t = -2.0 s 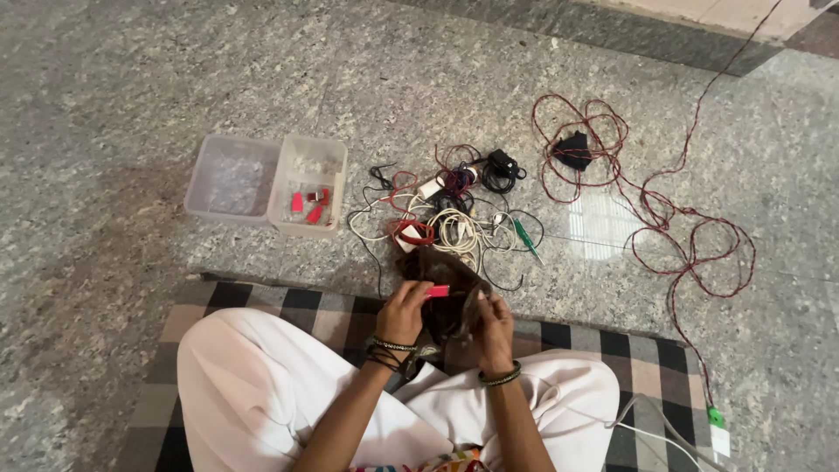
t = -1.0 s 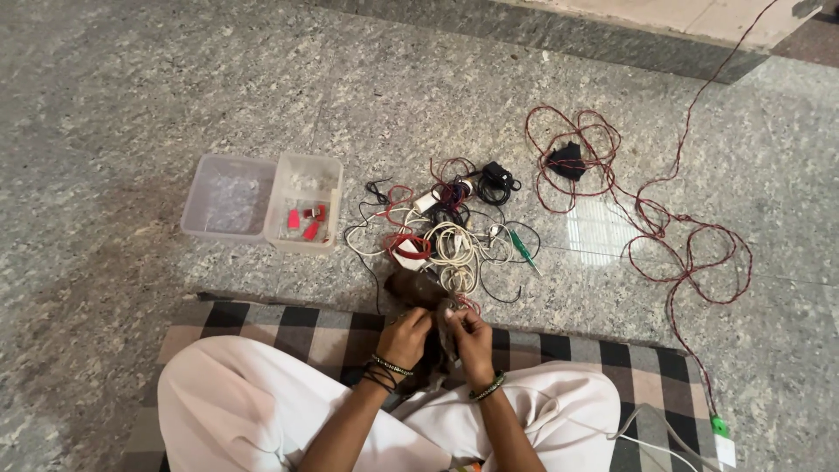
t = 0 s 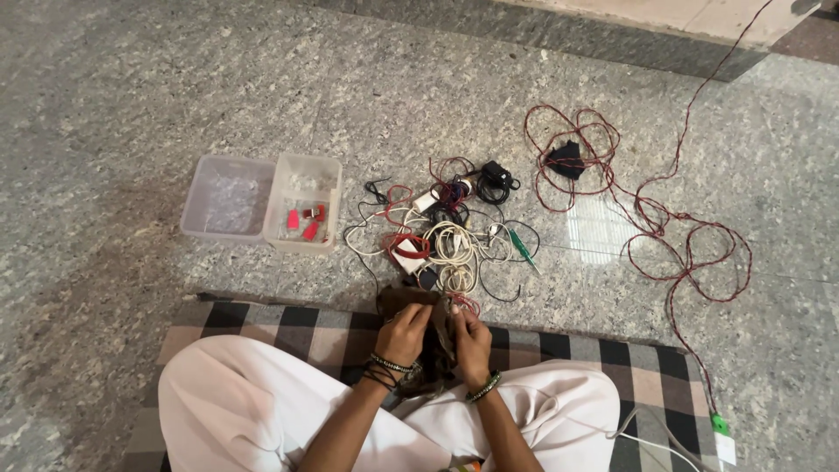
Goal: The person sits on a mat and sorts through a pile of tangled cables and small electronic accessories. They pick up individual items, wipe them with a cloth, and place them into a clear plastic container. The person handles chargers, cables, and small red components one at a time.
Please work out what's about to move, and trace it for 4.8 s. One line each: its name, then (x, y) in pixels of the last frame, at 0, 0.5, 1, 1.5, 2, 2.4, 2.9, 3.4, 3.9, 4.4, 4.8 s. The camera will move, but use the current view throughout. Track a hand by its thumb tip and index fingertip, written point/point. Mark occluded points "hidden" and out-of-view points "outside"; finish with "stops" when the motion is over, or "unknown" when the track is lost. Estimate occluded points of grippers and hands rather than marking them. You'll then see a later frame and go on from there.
dark brown cloth: (431, 341) (432, 343) (427, 331) stops
right hand: (456, 310)/(448, 318) (453, 311)/(448, 314) (441, 321)/(437, 314) (446, 321)/(445, 314) (448, 317)/(446, 311) (450, 315)/(446, 307) (455, 312)/(450, 313) (447, 316)/(444, 301) (451, 310)/(441, 309) (442, 309)/(437, 317) (449, 306)/(442, 304)

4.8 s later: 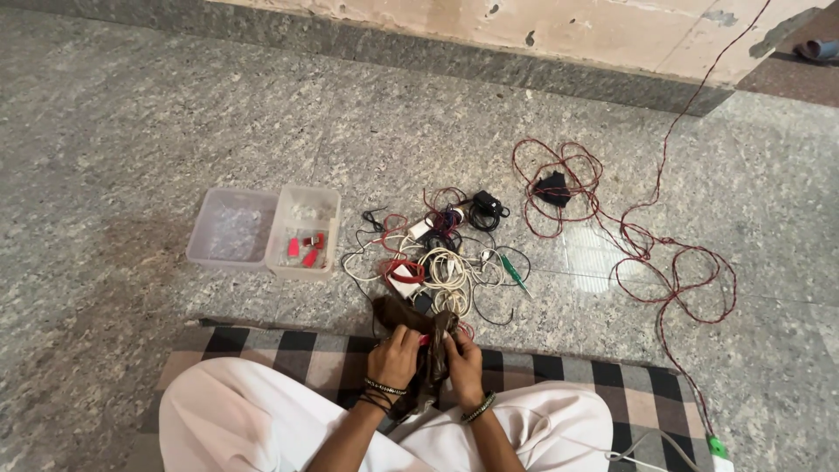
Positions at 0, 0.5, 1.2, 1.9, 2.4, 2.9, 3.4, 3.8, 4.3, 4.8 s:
small red USB adapter: (423, 341) hidden hidden hidden (418, 333) (419, 330) (427, 334) (440, 322) (436, 325) (431, 329)
left hand: (418, 339)/(415, 338) (426, 348)/(425, 339) (432, 350)/(434, 329) (430, 344)/(431, 320) (414, 336)/(422, 320) (418, 330)/(421, 314) (420, 333)/(420, 326) (430, 345)/(432, 337) (415, 336)/(427, 319) (428, 339)/(426, 320)

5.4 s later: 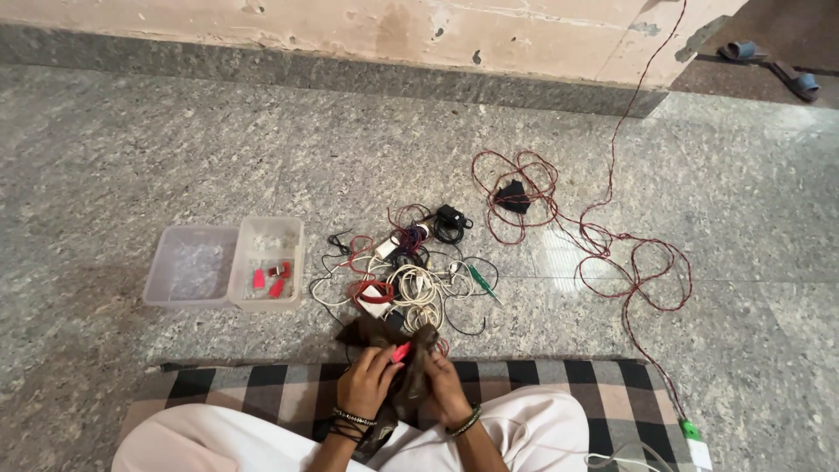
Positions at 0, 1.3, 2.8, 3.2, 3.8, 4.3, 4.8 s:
small red USB adapter: (401, 351) hidden hidden hidden (403, 369) (398, 356) (391, 352)
left hand: (397, 365)/(391, 348) (396, 388)/(404, 350) (391, 385)/(397, 347) (394, 387)/(403, 350) (401, 375)/(402, 353) (393, 366)/(388, 350) (396, 378)/(397, 360)
right hand: (423, 355)/(414, 354) (407, 365)/(399, 366) (402, 373)/(397, 371) (406, 367)/(399, 372) (422, 352)/(413, 358) (425, 354)/(416, 353) (411, 361)/(404, 366)

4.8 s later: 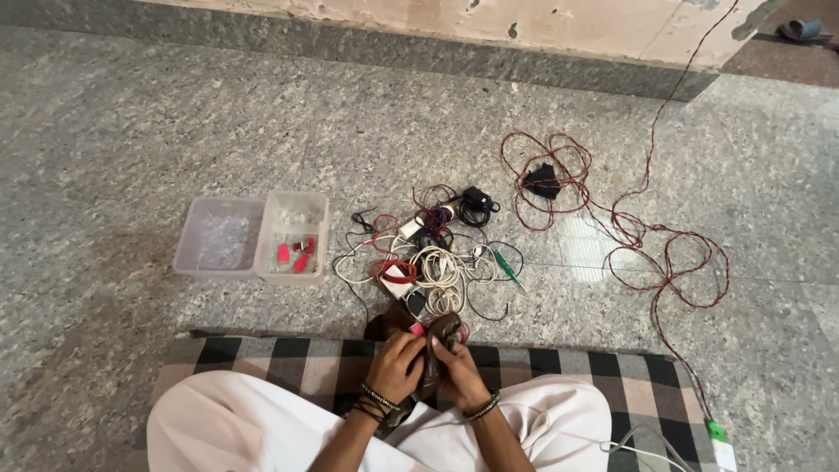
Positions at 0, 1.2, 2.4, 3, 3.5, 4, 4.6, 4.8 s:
dark brown cloth: (431, 357) (423, 370) (426, 366) (432, 363) (418, 366) (421, 359) (405, 376) (405, 375)
small red USB adapter: (417, 330) (415, 351) hidden (415, 340) (302, 269) (306, 260) stops
coiled red cable: (397, 271) (397, 271) (397, 271) (397, 271) (397, 271) (397, 271) (397, 284) (394, 294)
left hand: (421, 356)/(423, 338) (418, 359)/(408, 347) (417, 362)/(423, 328) (423, 352)/(407, 324) (332, 278)/(318, 269) (395, 319)/(399, 305) (397, 309)/(405, 287) (398, 309)/(400, 296)
right hand: (435, 340)/(428, 344) (427, 343)/(422, 345) (425, 347)/(426, 335) (450, 338)/(450, 331) (444, 345)/(442, 338) (457, 343)/(454, 333) (406, 372)/(416, 347) (408, 369)/(418, 347)

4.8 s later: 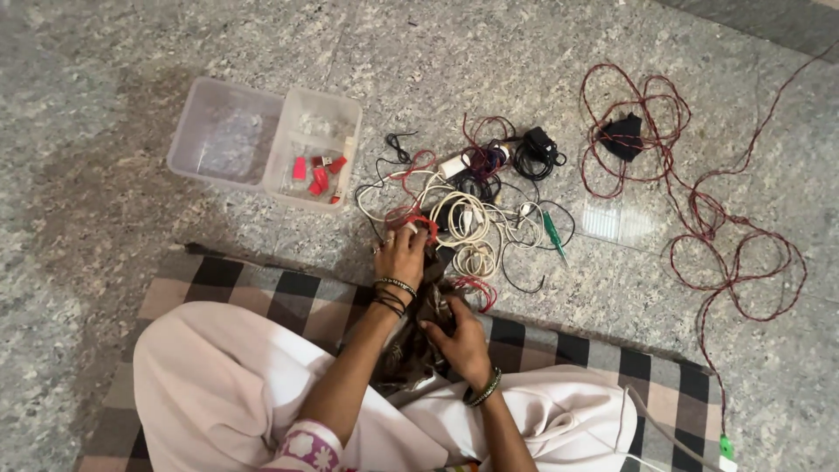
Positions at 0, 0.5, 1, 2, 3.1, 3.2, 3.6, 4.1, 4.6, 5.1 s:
dark brown cloth: (418, 328) (445, 302) (465, 293) (456, 290) (455, 288) (455, 289) (470, 292) (489, 282) (459, 284) (455, 301)
coiled red cable: (417, 228) (402, 216) (435, 284) (457, 310) (460, 315) (462, 314) (466, 320) (468, 307) (458, 292) (445, 296)
white wall charger: (413, 232) (407, 241) (401, 251) stops
left hand: (418, 246)/(423, 231) (405, 232)/(396, 214) (418, 268)/(429, 265) (456, 304)/(457, 294) (457, 314)/(463, 310) (458, 314)/(463, 305) (459, 320)/(465, 310) (449, 307)/(460, 300) (446, 314)/(450, 308) (434, 292)/(446, 281)
right hand: (424, 322)/(438, 299) (482, 293)/(491, 282) (472, 314)/(479, 289) (471, 309)/(473, 282) (466, 305)/(471, 281) (471, 304)/(472, 286) (495, 300)/(500, 287) (521, 305)/(527, 296) (460, 308)/(460, 300) (441, 322)/(442, 312)

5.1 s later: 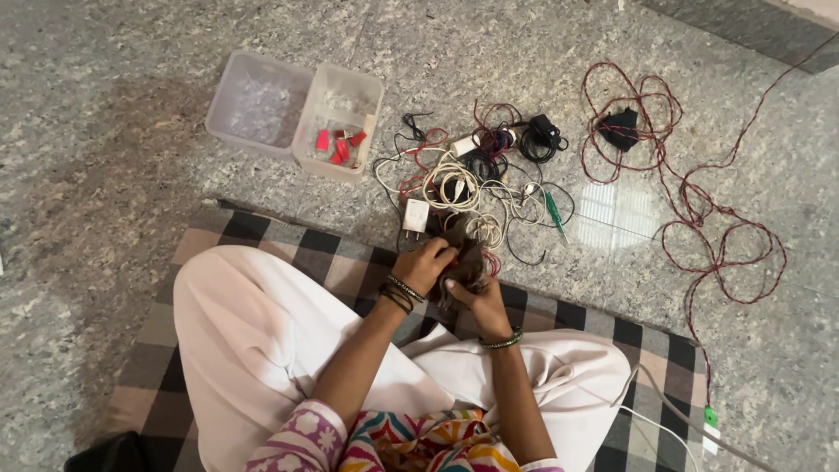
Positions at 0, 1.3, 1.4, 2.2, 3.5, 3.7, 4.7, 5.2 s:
dark brown cloth: (463, 266) (474, 263) (475, 264) (478, 270) (470, 272) (471, 276) (474, 276) (484, 266)
left hand: (443, 259)/(454, 249) (455, 255)/(448, 241) (454, 261)/(459, 229) (436, 247)/(448, 232) (434, 242)/(445, 226) (444, 249)/(457, 230) (452, 257)/(458, 237) (466, 275)/(461, 261)
right hand: (449, 284)/(451, 276) (469, 270)/(466, 268) (473, 269)/(466, 266) (490, 260)/(481, 259) (463, 273)/(462, 260) (479, 267)/(470, 266) (498, 264)/(476, 260) (478, 266)/(480, 248)

